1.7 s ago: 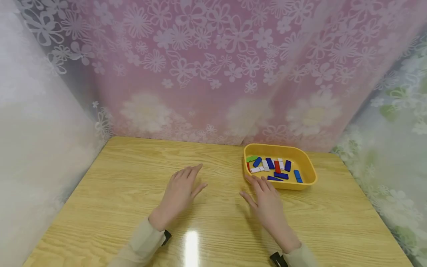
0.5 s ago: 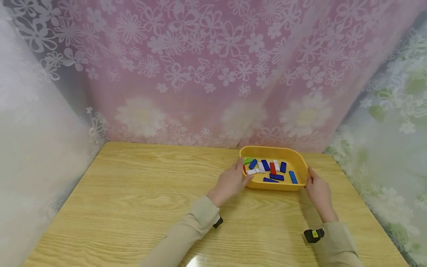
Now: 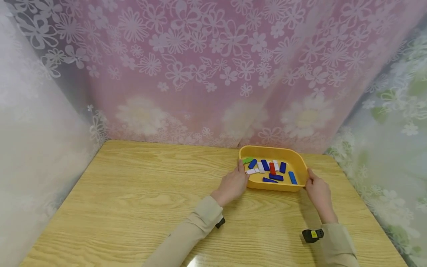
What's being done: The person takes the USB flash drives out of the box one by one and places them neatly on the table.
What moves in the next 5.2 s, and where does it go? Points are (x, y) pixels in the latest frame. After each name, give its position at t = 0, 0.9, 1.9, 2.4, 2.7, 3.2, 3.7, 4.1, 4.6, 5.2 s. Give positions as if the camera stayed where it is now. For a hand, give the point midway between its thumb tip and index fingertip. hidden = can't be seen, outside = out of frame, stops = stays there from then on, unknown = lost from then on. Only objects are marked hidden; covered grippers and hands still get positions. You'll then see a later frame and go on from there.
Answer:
yellow plastic box: (274, 168) (260, 167) (244, 165) (234, 163) (229, 163) (223, 162) (223, 162) (222, 165) (221, 170) (220, 173)
left hand: (249, 167) (235, 165) (219, 163) (209, 162) (203, 161) (196, 160) (197, 158) (196, 162) (194, 168) (194, 172)
right hand: (312, 173) (299, 171) (281, 168) (271, 166) (265, 165) (258, 165) (259, 163) (258, 166) (259, 171) (259, 175)

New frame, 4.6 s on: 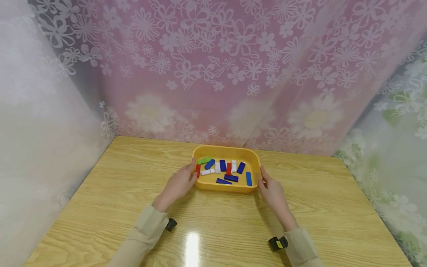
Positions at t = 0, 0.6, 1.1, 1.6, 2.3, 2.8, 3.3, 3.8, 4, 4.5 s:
white USB flash drive: (207, 172) (207, 172) (207, 172) (207, 172) (207, 172) (207, 172) (207, 172) (213, 172) (214, 171) (214, 165)
left hand: (200, 166) (199, 169) (199, 169) (199, 169) (199, 169) (200, 165) (217, 168) (213, 173) (215, 172) (220, 166)
right hand: (264, 171) (264, 175) (259, 176) (243, 190) stops

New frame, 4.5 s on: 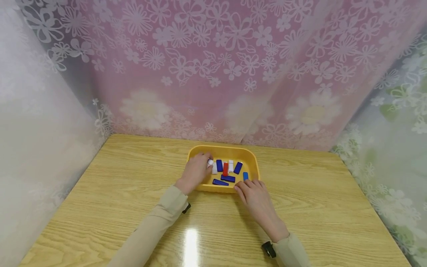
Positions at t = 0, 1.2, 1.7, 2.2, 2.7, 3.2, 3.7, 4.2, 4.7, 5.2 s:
white USB flash drive: (210, 164) (170, 196) (169, 200) (166, 209) stops
red USB flash drive: (193, 172) (193, 172) (193, 172) (193, 172) (193, 172) hidden hidden hidden hidden (208, 165)
left hand: (217, 163) (180, 192) (179, 196) (177, 203) (182, 183) (207, 164) (206, 170) (206, 168) (208, 168) (215, 165)

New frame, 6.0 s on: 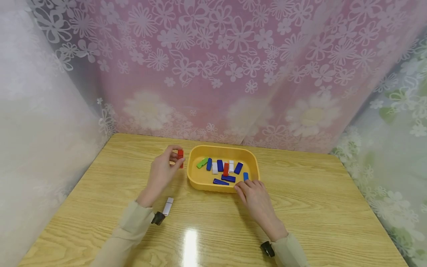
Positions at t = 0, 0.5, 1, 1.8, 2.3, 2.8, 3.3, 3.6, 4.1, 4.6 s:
red USB flash drive: (180, 158) (176, 181) (181, 194) (177, 203) (175, 209) stops
left hand: (189, 155) (184, 178) (189, 190) (186, 200) (184, 197) (189, 176) (211, 158) (212, 158) (211, 161) (213, 162)

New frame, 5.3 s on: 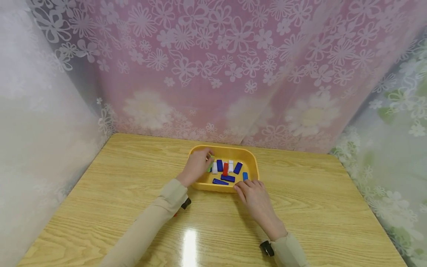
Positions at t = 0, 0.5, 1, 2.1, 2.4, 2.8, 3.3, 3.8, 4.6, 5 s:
green USB flash drive: (210, 167) (201, 171) (186, 198) (185, 207) (183, 212) stops
left hand: (219, 157) (211, 163) (196, 187) (193, 200) (192, 203) (192, 190) (201, 166) (214, 160) (215, 165) (218, 163)

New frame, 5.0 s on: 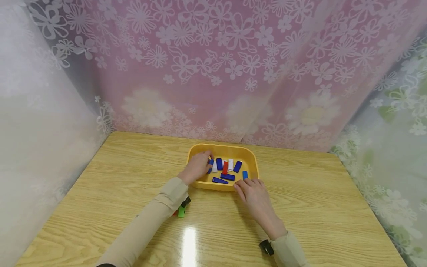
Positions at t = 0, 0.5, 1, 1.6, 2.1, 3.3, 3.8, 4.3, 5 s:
blue USB flash drive: (210, 165) (212, 163) (208, 167) (193, 194) (192, 205) (189, 210) stops
left hand: (218, 162) (220, 159) (217, 162) (201, 189) (201, 200) (196, 193) (203, 180) (223, 171) (226, 181)

